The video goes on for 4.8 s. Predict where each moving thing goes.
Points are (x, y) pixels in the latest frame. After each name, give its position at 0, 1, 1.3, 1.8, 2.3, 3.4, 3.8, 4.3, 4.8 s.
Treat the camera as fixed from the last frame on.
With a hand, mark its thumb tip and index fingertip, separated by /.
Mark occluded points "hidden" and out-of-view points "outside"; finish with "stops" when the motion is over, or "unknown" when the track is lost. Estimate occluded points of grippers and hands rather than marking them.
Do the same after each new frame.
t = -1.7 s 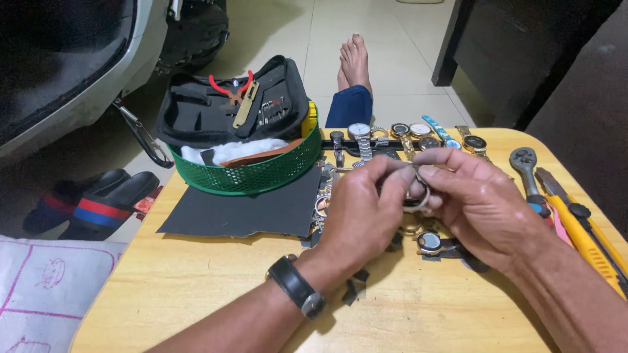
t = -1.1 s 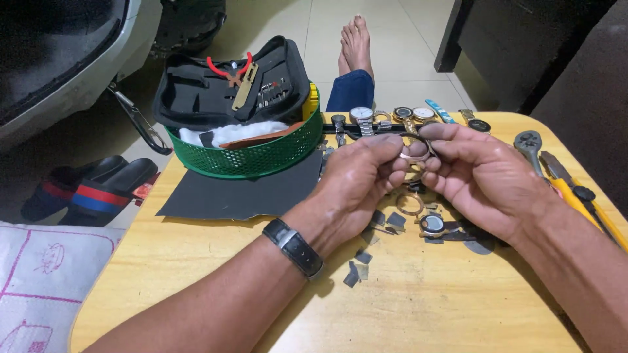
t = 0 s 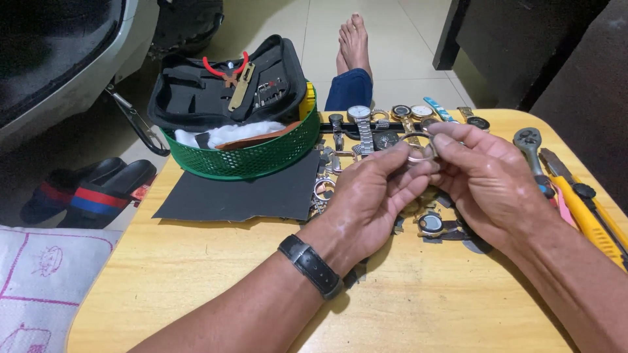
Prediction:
rose-gold watch case ring: (418, 147) (427, 150) (420, 151) (373, 125) (367, 125) (407, 143) (417, 149) stops
small gray sandpaper piece: hidden hidden hidden (402, 160) (387, 183) hidden hidden hidden hidden
left hand: (401, 145)/(414, 150) (426, 158)/(418, 151) (407, 154)/(395, 140) (368, 130)/(368, 128) (364, 128)/(362, 127) (402, 148)/(398, 136) (411, 152)/(409, 137) (406, 152)/(391, 133) (404, 155)/(402, 138)
right hand: (444, 140)/(431, 125) (450, 137)/(433, 121) (445, 141)/(436, 131) (423, 168)/(421, 165) (394, 179)/(405, 178) (429, 156)/(431, 135) (439, 142)/(440, 127) (436, 141)/(431, 136) (441, 139)/(435, 133)

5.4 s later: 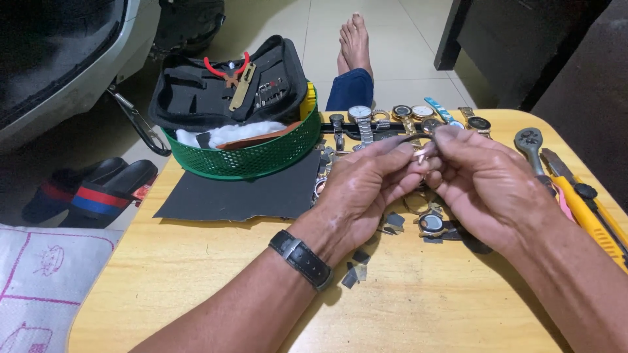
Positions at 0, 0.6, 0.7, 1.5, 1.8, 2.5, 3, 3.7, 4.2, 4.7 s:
rose-gold watch case ring: (418, 148) (423, 155) (428, 157) (418, 146) (417, 146) (421, 149) (423, 149) (426, 138) (422, 141) (421, 141)
left hand: (403, 149)/(404, 135) (421, 157)/(409, 132) (426, 160)/(417, 132) (420, 151)/(405, 129) (415, 145)/(424, 143) (411, 143)/(420, 143) (408, 144)/(411, 148) (407, 149)/(407, 131) (417, 152)/(408, 126) (414, 150)/(408, 134)
right hand: (446, 137)/(435, 127) (450, 131)/(438, 133) (452, 128)/(440, 132) (444, 135)/(434, 128) (444, 135)/(431, 127) (446, 130)/(432, 129) (439, 139)/(434, 123) (455, 128)/(444, 119) (452, 126)/(439, 123) (451, 134)/(439, 118)

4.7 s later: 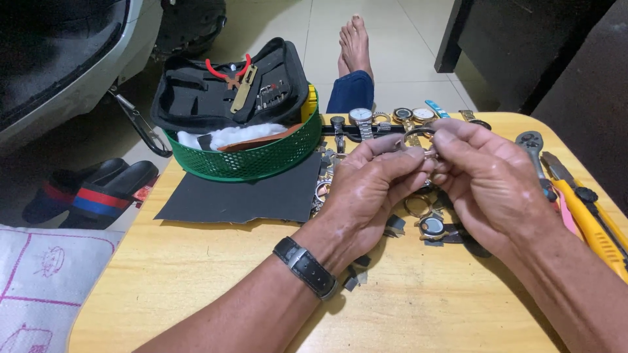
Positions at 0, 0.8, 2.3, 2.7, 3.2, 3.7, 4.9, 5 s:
rose-gold watch case ring: (419, 143) (431, 150) (417, 143) (427, 147) (418, 147) (426, 154) (417, 148) (412, 147)
left hand: (412, 152)/(406, 137) (419, 153)/(426, 146) (400, 147)/(402, 126) (422, 160)/(409, 124) (408, 151)/(405, 130) (414, 158)/(416, 131) (418, 156)/(402, 134) (416, 156)/(399, 134)
right hand: (449, 137)/(436, 120) (458, 125)/(442, 124) (438, 145)/(431, 115) (457, 129)/(443, 119) (447, 137)/(433, 125) (451, 129)/(441, 141) (444, 140)/(430, 130) (436, 147)/(427, 127)

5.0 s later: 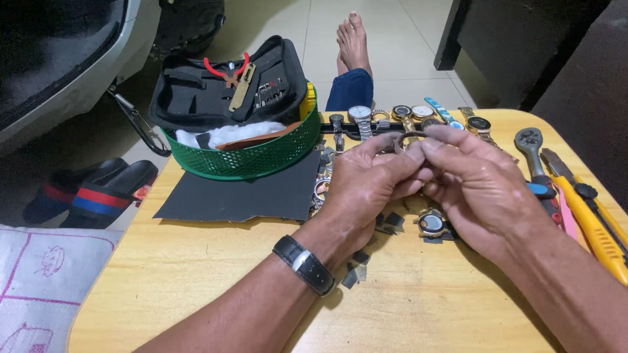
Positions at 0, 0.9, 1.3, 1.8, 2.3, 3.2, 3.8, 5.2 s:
rose-gold watch case ring: (412, 145) (422, 153) (423, 149) (422, 141) (410, 150) (417, 145) (425, 153) (428, 150)
small gray sandpaper piece: hidden hidden (440, 126) (433, 125) (414, 146) hidden hidden hidden
left hand: (416, 154)/(400, 132) (402, 147)/(411, 148) (399, 148)/(413, 151) (395, 143)/(406, 143) (394, 144)/(401, 131) (407, 152)/(414, 147) (407, 151)/(420, 146) (410, 151)/(415, 135)
right hand: (436, 145)/(428, 125) (445, 139)/(437, 123) (448, 134)/(433, 119) (451, 128)/(427, 120) (428, 148)/(427, 131) (440, 138)/(434, 125) (447, 138)/(436, 125) (452, 130)/(435, 120)

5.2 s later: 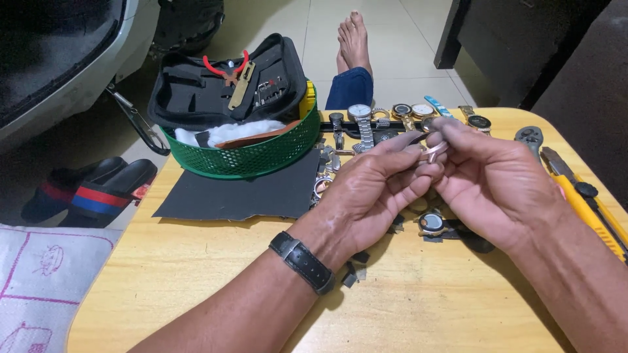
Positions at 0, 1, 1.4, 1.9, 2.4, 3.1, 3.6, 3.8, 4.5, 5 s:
rose-gold watch case ring: (428, 147) (437, 149) (418, 147) (412, 143) (407, 147) (415, 141) (409, 148) (417, 146) (408, 143) (413, 141)
left hand: (410, 149)/(415, 133) (433, 159)/(424, 124) (419, 150)/(411, 133) (410, 143)/(400, 127) (397, 143)/(392, 138) (402, 145)/(408, 141) (402, 145)/(394, 132) (406, 143)/(404, 128) (397, 143)/(386, 128) (402, 146)/(396, 124)
right hand: (452, 127)/(435, 117) (464, 119)/(441, 113) (447, 133)/(429, 121) (435, 148)/(432, 132) (423, 153)/(425, 141) (441, 137)/(433, 120) (429, 144)/(423, 127) (445, 133)/(438, 131) (447, 146)/(441, 133) (438, 145)/(431, 135)

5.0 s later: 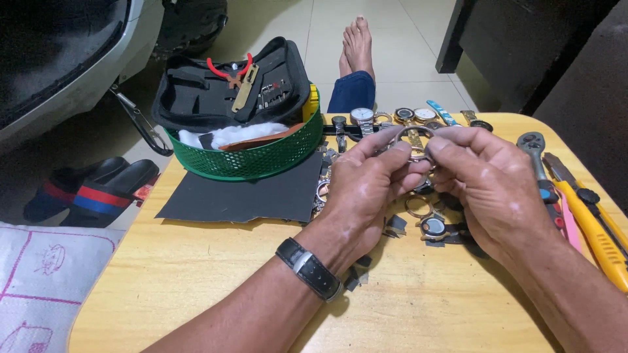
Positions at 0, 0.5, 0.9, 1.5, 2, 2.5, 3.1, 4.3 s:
rose-gold watch case ring: (415, 144) (434, 152) (414, 145) (415, 149) (413, 145) (412, 148) (420, 150) (425, 156)
small gray sandpaper piece: hidden hidden (433, 149) (431, 148) (430, 147) (417, 161) hidden hidden
left hand: (404, 148)/(398, 127) (420, 155)/(421, 136) (402, 146)/(400, 136) (412, 154)/(398, 134) (399, 147)/(392, 132) (400, 151)/(396, 139) (404, 150)/(399, 136) (400, 153)/(415, 144)
right hand: (440, 148)/(432, 138) (459, 129)/(451, 130) (440, 146)/(433, 130) (438, 149)/(438, 133) (433, 155)/(433, 132) (427, 156)/(430, 137) (450, 143)/(438, 130) (448, 133)/(435, 134)

